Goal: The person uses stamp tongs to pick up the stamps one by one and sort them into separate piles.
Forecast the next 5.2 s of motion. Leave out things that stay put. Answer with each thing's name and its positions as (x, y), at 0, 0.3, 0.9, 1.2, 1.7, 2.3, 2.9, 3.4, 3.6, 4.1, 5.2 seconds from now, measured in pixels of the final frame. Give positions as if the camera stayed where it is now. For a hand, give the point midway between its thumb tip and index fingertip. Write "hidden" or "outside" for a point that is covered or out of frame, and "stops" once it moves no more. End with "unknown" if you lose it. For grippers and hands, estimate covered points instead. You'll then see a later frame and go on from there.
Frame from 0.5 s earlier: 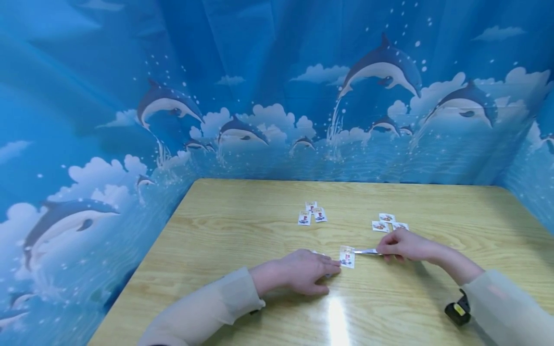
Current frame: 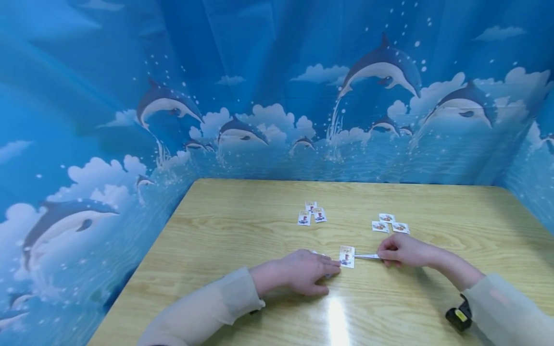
metal stamp tongs: (370, 257) (369, 256) (372, 249) (369, 245) (358, 235) (342, 228) (331, 225) (333, 228) (333, 229) (328, 223) (327, 224)
white stamp with cartoon figure: (347, 257) (347, 256) (350, 251) (347, 247) (336, 238) (322, 231) (313, 235) stops
left hand: (335, 282) (334, 282) (333, 279) (321, 268) (301, 268) (298, 274) (297, 275) (298, 274) (300, 269) (309, 256) (311, 259)
right hand: (378, 260) (378, 259) (382, 253) (379, 248) (366, 239) (352, 230) (339, 226) (341, 229) (341, 228) (337, 224) (333, 223)

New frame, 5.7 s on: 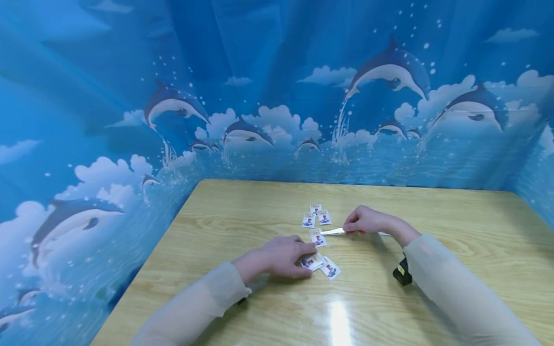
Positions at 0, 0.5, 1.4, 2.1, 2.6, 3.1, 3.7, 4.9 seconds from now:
metal stamp tongs: (336, 232) (336, 232) (338, 227) (335, 221) (339, 219) (346, 231) (351, 258) (347, 264)
white stamp with cartoon figure: (318, 237) (318, 237) (320, 233) (317, 224) stops
left hand: (316, 262) (315, 261) (310, 267) (306, 278) (306, 278) unknown
right hand: (344, 231) (344, 232) (345, 227) (342, 223) (343, 219) (355, 232) (360, 260) (355, 265)

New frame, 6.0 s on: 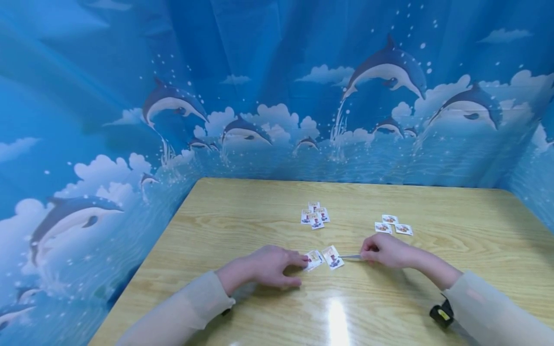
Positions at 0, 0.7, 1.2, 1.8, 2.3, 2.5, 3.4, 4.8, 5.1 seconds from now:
metal stamp tongs: (352, 257) (352, 233) (349, 222) (347, 225) (347, 224) (350, 224) (337, 258) (329, 258) (329, 256)
white stamp with cartoon figure: (333, 258) (333, 232) (329, 220) stops
right hand: (361, 259) (361, 237) (356, 227) (353, 229) (355, 228) (358, 228) (347, 261) (337, 260) (339, 258)

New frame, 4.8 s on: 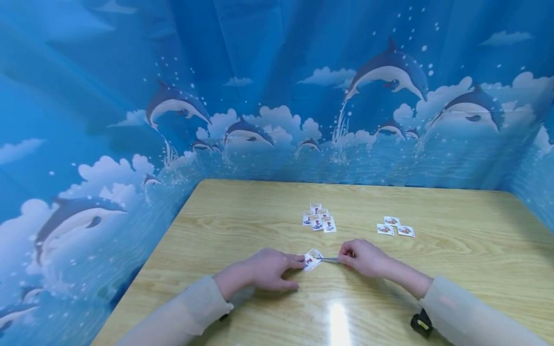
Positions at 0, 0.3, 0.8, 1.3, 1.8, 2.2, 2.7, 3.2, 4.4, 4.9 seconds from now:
metal stamp tongs: (331, 259) (331, 257) (344, 246) (348, 234) (350, 225) (339, 227) (328, 227) (327, 229) (322, 232) (319, 231)
white stamp with cartoon figure: (313, 259) (312, 259) (322, 248) (327, 237) (329, 229) (318, 231) (309, 232) (308, 234) (304, 241) (305, 241)
right hand: (339, 262) (341, 260) (352, 248) (358, 237) (360, 227) (347, 228) (336, 226) (334, 228) (330, 232) (326, 232)

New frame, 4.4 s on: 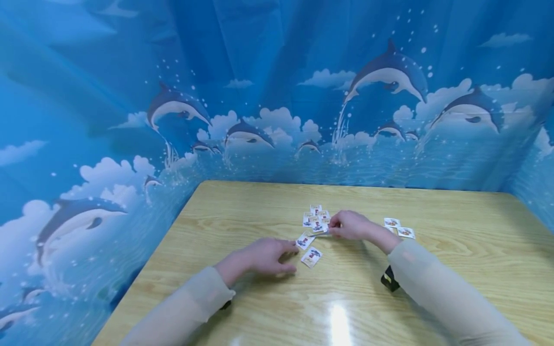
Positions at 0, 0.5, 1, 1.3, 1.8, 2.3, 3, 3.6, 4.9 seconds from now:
white stamp with cartoon figure: (304, 242) (305, 242) (306, 243) (306, 244) (304, 242) (304, 242) (303, 242) (306, 239) (309, 230)

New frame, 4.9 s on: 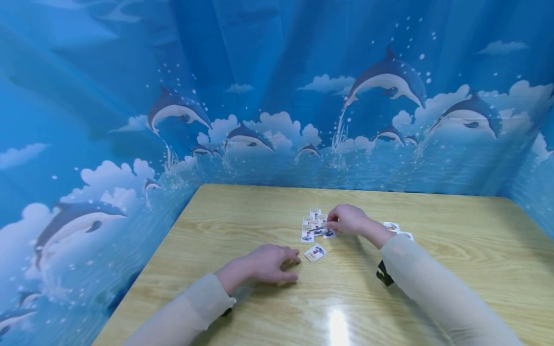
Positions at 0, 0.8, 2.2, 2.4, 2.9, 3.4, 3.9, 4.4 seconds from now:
metal stamp tongs: (319, 228) (332, 228) (331, 246) (332, 248) (332, 252) (328, 250) stops
right hand: (327, 228) (341, 228) (339, 244) (340, 247) (340, 251) (336, 249) stops

